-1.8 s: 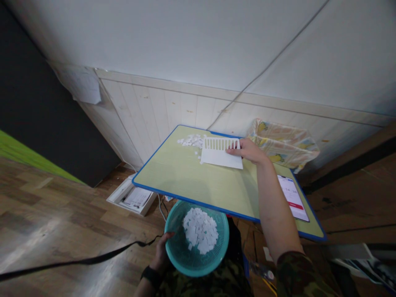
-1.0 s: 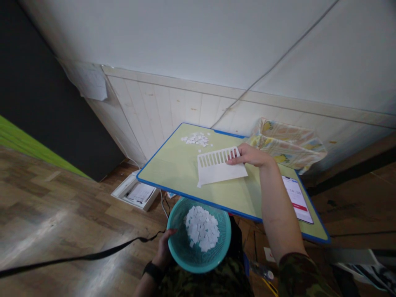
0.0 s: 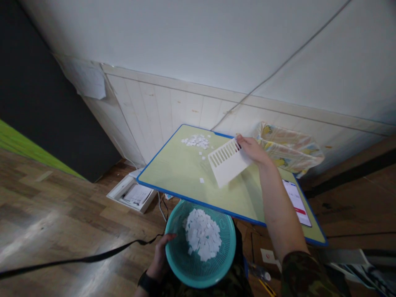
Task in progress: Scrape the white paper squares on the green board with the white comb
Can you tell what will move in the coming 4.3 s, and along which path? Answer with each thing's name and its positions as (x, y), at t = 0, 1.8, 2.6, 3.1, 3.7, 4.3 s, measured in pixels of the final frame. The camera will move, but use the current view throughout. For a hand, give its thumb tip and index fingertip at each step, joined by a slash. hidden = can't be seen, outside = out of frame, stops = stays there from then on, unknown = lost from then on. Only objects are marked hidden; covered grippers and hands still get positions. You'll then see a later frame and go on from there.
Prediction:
white slotted plastic comb: (230, 162) (223, 189) (206, 174) (207, 174) (228, 187) (226, 189)
right hand: (237, 137)/(237, 148) (205, 164)/(201, 162) (202, 153)/(201, 153) (200, 155)/(201, 153) (210, 163)/(210, 164) (207, 164)/(208, 166)

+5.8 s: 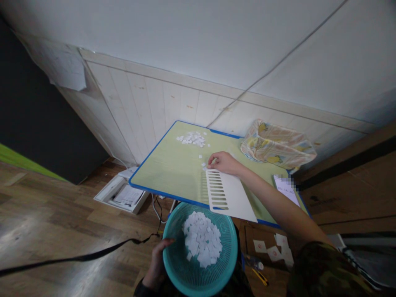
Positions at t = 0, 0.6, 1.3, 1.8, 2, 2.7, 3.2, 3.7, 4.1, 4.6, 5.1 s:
white slotted plastic comb: (230, 195) (237, 165) (227, 156) (229, 165) (228, 164) (209, 164) (231, 160) (237, 158) (216, 157) (234, 173) (209, 157)
right hand: (208, 167)/(209, 166) (246, 145)/(248, 156) (239, 151)/(242, 155) (240, 168)/(245, 171) (238, 169)/(243, 172) (220, 179)/(217, 178) (238, 175)/(235, 173) (245, 163)/(249, 169) (226, 165)/(228, 166) (248, 178)/(251, 181) (220, 164)/(221, 164)

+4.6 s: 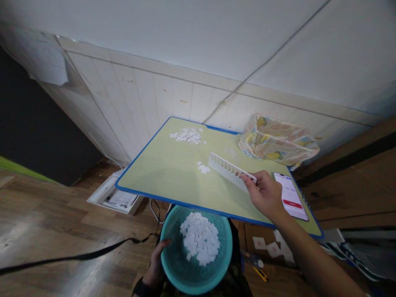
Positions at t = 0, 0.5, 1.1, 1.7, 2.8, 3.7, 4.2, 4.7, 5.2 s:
white slotted plastic comb: (231, 172) (203, 155) (195, 152) (186, 154) (204, 155) (210, 160) (219, 159) (209, 159) (224, 155)
right hand: (246, 178)/(250, 181) (215, 162)/(217, 163) (207, 164)/(204, 163) (182, 166)/(176, 166) (216, 165)/(212, 161) (224, 168)/(222, 166) (231, 170)/(228, 165) (222, 172)/(218, 167) (234, 168)/(231, 163)

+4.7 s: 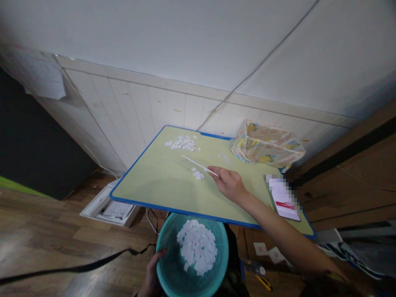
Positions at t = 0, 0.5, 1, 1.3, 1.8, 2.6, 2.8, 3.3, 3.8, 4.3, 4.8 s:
white slotted plastic comb: (200, 166) (215, 161) (223, 185) (227, 191) (228, 203) (223, 204) (227, 201) (240, 206) (241, 216) (242, 226) (225, 207)
round teal plastic basket: (192, 254) (192, 254) (193, 255) (193, 253) (191, 252) (191, 259) (190, 260) (194, 263) (198, 266) (198, 269) (193, 266)
small bunch of white paper squares: (198, 174) (198, 174) (200, 175) (201, 182) (198, 192) (193, 200) (193, 200) (200, 204) (198, 216) (197, 229) hidden
left hand: (169, 250)/(171, 252) (169, 250)/(171, 251) (170, 250)/(171, 250) (169, 251)/(169, 251) (161, 249)/(165, 241) (160, 250)/(166, 241) (160, 250)/(163, 251) (163, 250)/(171, 244) (167, 252)/(174, 249) (166, 253)/(169, 257) (161, 251)/(165, 255)
right hand: (213, 177)/(209, 173) (226, 173)/(223, 168) (235, 198)/(232, 194) (240, 204)/(238, 200) (244, 213)/(243, 212) (240, 211)/(239, 210) (244, 208)/(245, 209) (256, 212)/(256, 211) unknown

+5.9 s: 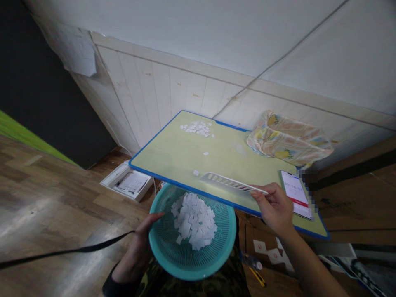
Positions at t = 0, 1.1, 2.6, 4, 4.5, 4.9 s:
white slotted plastic comb: (233, 185) (231, 159) (238, 137) (222, 132) (229, 138) (234, 141)
left hand: (166, 214)/(167, 216) (165, 213)/(166, 216) (166, 219)/(167, 216) (177, 219)/(178, 217) unknown
right hand: (251, 190)/(256, 194) (243, 169)/(247, 172) (249, 139)/(256, 144) (231, 129)/(237, 132) (240, 134)/(247, 137) (244, 135)/(252, 139)

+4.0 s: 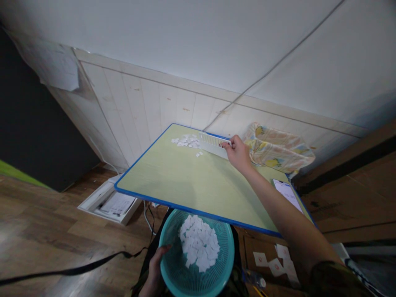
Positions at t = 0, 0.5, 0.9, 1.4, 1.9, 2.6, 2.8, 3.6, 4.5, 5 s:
white slotted plastic comb: (215, 146) (223, 152) (228, 156) (233, 160) (234, 167) (234, 166) (234, 166) (241, 160) (240, 178) (212, 154)
right hand: (223, 144)/(230, 146) (233, 148)/(240, 151) (237, 150)/(246, 153) (242, 154)/(252, 158) (245, 162)/(254, 163) (245, 160)/(254, 161) (245, 161)/(254, 161) (249, 154)/(259, 157) (254, 184)/(262, 187) (222, 156)/(228, 160)

